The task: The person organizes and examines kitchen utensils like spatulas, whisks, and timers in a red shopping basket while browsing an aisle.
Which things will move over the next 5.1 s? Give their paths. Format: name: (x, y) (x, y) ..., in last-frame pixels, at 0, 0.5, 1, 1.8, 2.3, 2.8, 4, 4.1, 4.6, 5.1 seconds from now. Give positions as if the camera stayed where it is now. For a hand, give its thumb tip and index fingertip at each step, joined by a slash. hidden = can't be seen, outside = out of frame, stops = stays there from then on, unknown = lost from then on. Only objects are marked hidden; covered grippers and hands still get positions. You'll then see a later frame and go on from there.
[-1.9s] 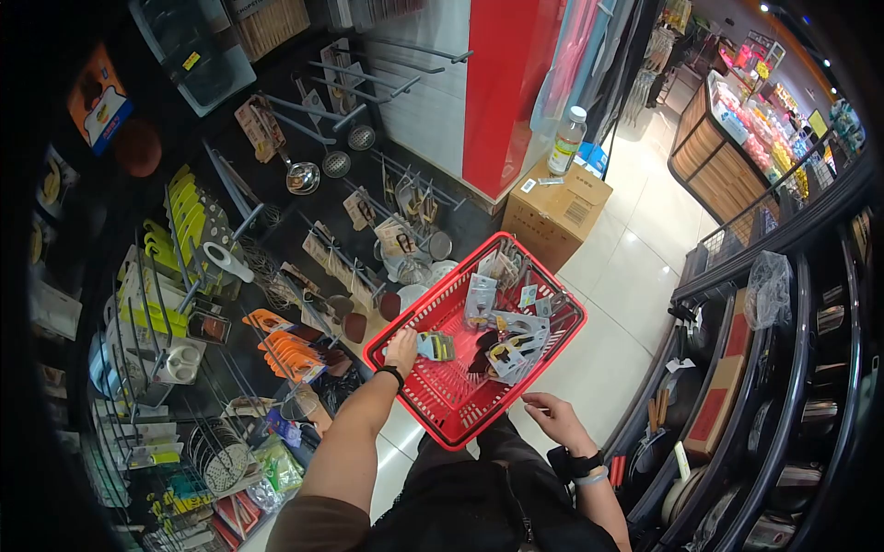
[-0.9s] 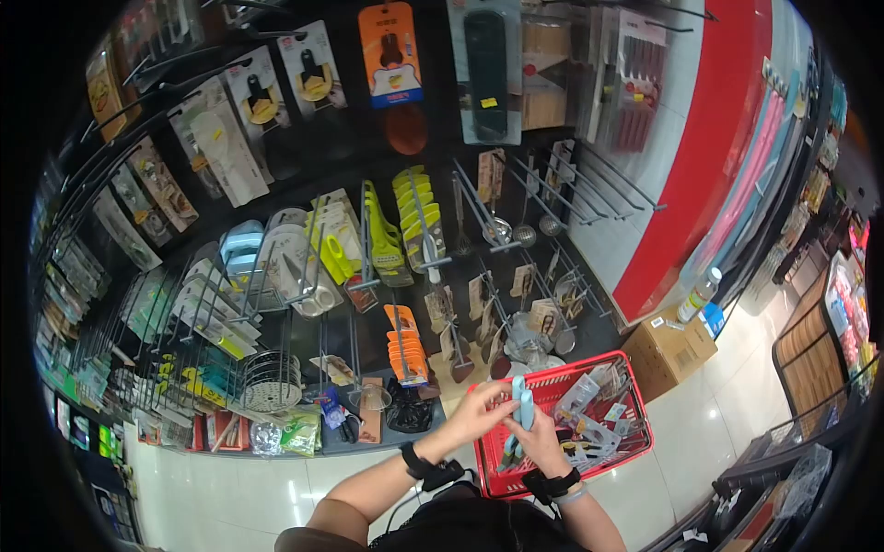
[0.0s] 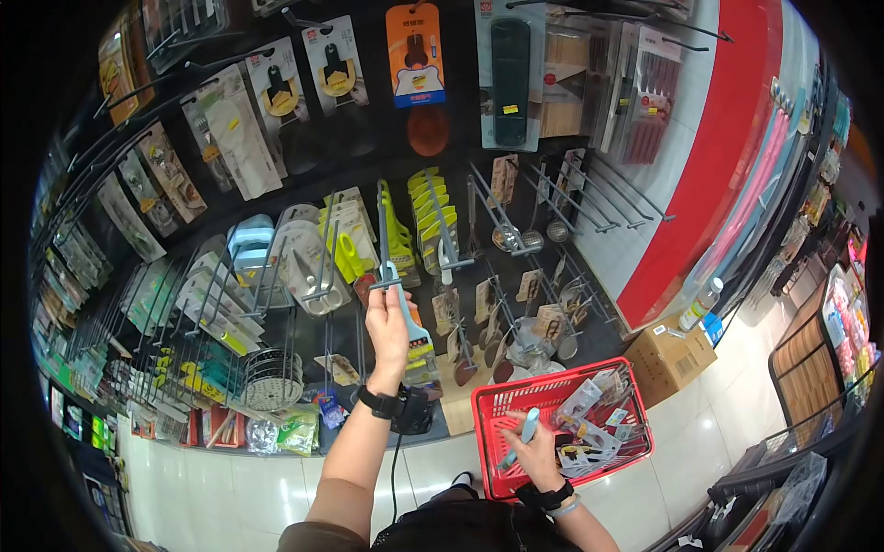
light blue kitchen tool with card sleeve: (410, 328) (396, 262) (396, 248) stops
light blue kitchen tool with card sleeve: (521, 440) (543, 447) (509, 412) (408, 324) (396, 264) stops
packaged fork on white card: (591, 435) (591, 435) (591, 435) (591, 435) (591, 435) (591, 435) (591, 435) (599, 423) (632, 417) (586, 434)
left hand: (392, 285)/(397, 282) (388, 226)/(387, 228) (515, 409)/(513, 394) (398, 270)/(402, 277) (397, 240)/(390, 233) (435, 357)/(429, 343) (492, 478)/(493, 471) (498, 478)/(499, 470) (541, 467)/(540, 452) (550, 468)/(566, 434)
right hand: (503, 428)/(510, 413) (527, 436)/(536, 427) (491, 410)/(505, 402) (520, 425)/(524, 409) (569, 466)/(572, 461) (595, 468)/(606, 466) (613, 426)/(614, 428) (617, 417)/(620, 413) (648, 397)/(652, 398) (629, 391)/(623, 394)

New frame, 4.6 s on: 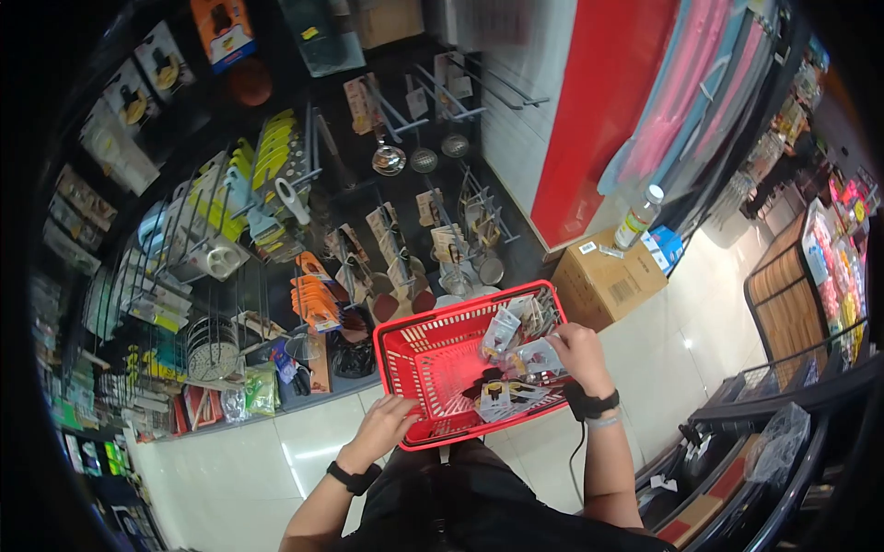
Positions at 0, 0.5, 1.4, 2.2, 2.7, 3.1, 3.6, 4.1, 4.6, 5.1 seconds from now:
packaged fork on white card: (532, 359) (432, 389) hidden hidden (87, 185) stops
packaged fork on white card: (500, 333) (500, 333) (500, 333) (500, 333) (500, 333) (500, 333) (497, 331) (456, 320) (373, 345) (64, 315)
packaged fork on white card: hidden hidden hidden hidden hidden hidden (494, 335) (456, 330) (366, 394) (330, 404)
left hand: (417, 417)/(415, 399) (398, 423)/(395, 387) unknown
right hand: (550, 335)/(558, 335) (489, 333)/(484, 336) unknown

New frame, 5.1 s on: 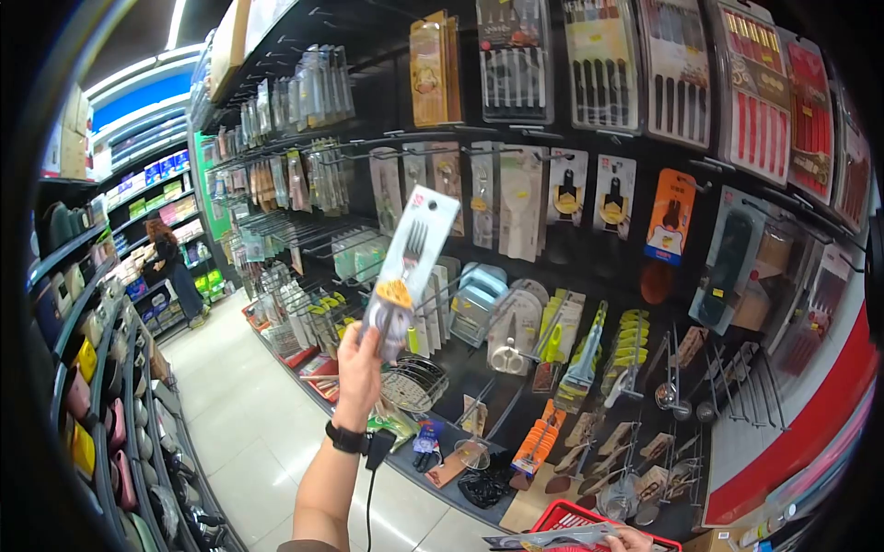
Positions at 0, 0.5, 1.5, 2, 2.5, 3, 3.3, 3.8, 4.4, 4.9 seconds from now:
packaged fork on white card: (407, 269) (397, 218) (479, 196) (479, 196) (479, 196) (479, 196) (479, 196) (479, 196) hidden hidden
packaged fork on white card: (555, 538) (563, 540) (586, 518) (546, 469) (381, 221) (399, 211) (413, 211) (437, 205) (472, 200) (472, 200)
left hand: (372, 326)/(378, 324) (370, 251)/(377, 254) (485, 267)/(477, 259) (481, 448)/(488, 440) (333, 260)/(343, 260) (357, 241)/(363, 240) (381, 248)/(387, 249) (424, 239)/(423, 243) (442, 242)/(440, 234) (488, 404)/(482, 402)
right hand: (610, 539)/(609, 534) (607, 543)/(605, 538) (629, 534)/(626, 532) (612, 491)/(612, 480) (581, 506)/(573, 495) (584, 518)/(577, 509) (589, 521)/(583, 514) (596, 526)/(591, 520) (622, 545)/(618, 540) outside

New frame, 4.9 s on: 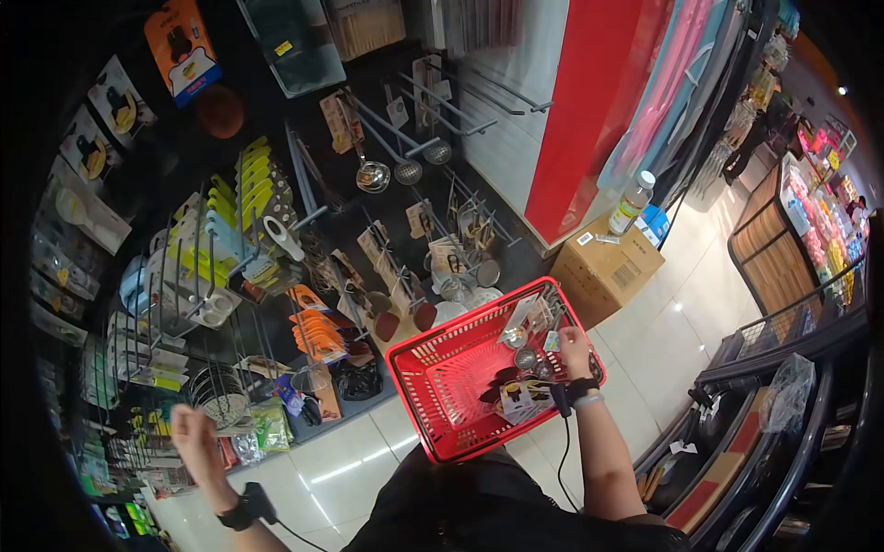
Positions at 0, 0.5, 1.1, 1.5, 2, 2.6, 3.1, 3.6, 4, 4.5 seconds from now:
packaged fork on white card: (518, 324) (518, 324) (517, 321) (501, 339) (465, 380) stops
steel ladle with card label: (535, 331) (535, 331) (536, 340) (519, 353) (489, 369) (448, 393) (419, 334) (411, 276) (450, 253) (413, 264)
steel ladle with card label: hidden hidden (542, 345) (524, 359) (497, 377) (461, 397) (452, 334) (557, 351) (589, 373) (589, 367)
left hand: (195, 406)/(190, 411) (291, 437)/(291, 438) (339, 425)/(339, 426) (387, 411)/(386, 412) (449, 402)/(437, 375) (426, 446)/(437, 420) (408, 389)/(407, 382) (394, 325)/(414, 323) (432, 301)/(457, 302) (411, 314)/(430, 308)
right hand: (557, 328)/(561, 330) (539, 313)/(547, 304) (547, 326)/(552, 324) (535, 347)/(542, 345) (533, 360)/(539, 356) (493, 350)/(494, 327) (433, 366)/(433, 349) (529, 361)/(539, 340) (569, 376)/(579, 356) (568, 374)/(579, 355)

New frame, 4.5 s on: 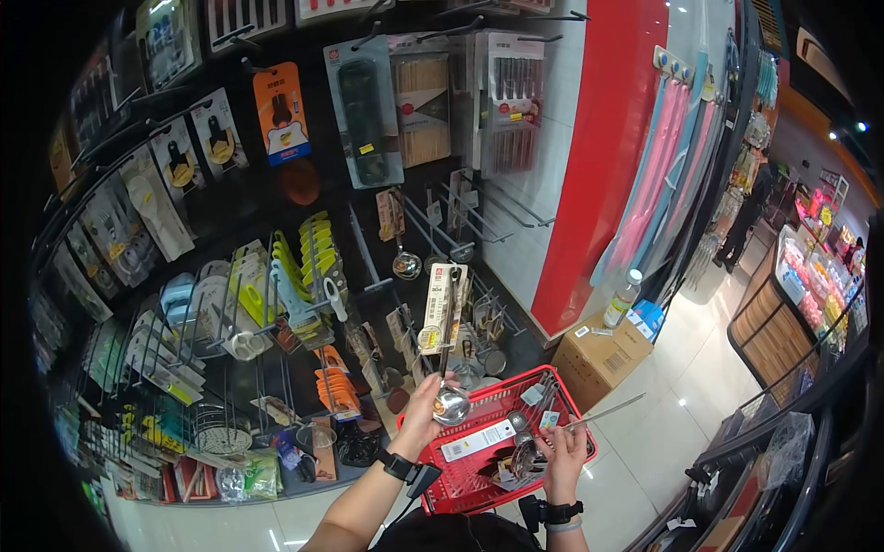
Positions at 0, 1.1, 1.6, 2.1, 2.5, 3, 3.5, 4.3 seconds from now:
steel ladle with card label: (445, 333) (425, 297) (398, 249) (398, 246) (396, 232) stops
steel ladle with card label: (577, 422) (573, 429) (590, 448) (580, 440) (549, 412) (476, 383) (449, 324) (419, 275)
left hand: (436, 373)/(452, 371) (421, 335)/(433, 332) (398, 277)/(404, 274) (404, 285)/(404, 281) (431, 324)/(432, 317) (458, 390)/(462, 377) (449, 318)/(448, 310) (419, 262)/(415, 264)
right hand: (560, 427)/(570, 414) (554, 430)/(564, 418) (571, 446)/(585, 433) (556, 442)/(571, 429) (521, 423)/(532, 405) (460, 411)/(472, 387) (476, 421)/(487, 392) (530, 445)/(536, 429)

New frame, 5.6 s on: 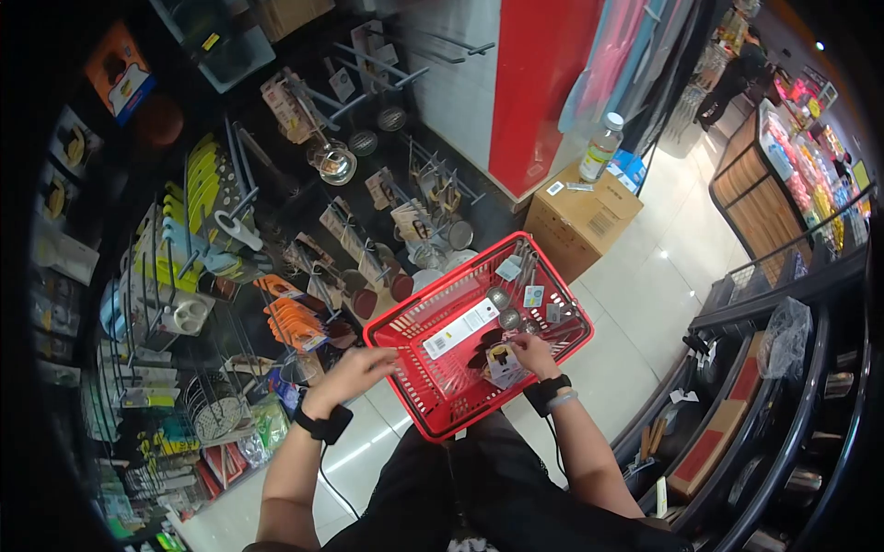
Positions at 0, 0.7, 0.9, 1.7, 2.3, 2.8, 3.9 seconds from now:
packaged fork on white card: (460, 328) (460, 328) (457, 326) (457, 303) (436, 325) (326, 379) hidden
left hand: (392, 364)/(395, 350) (396, 450)/(395, 439) (388, 447)/(387, 437) (385, 419)/(385, 410) (398, 382)/(401, 360) (373, 422)/(322, 385) unknown
right hand: (511, 341)/(513, 335) (458, 335)/(457, 339) (459, 331)/(456, 335) (475, 312)/(468, 312) (478, 280)/(433, 279) (369, 338)/(364, 307) (382, 386)/(368, 369)

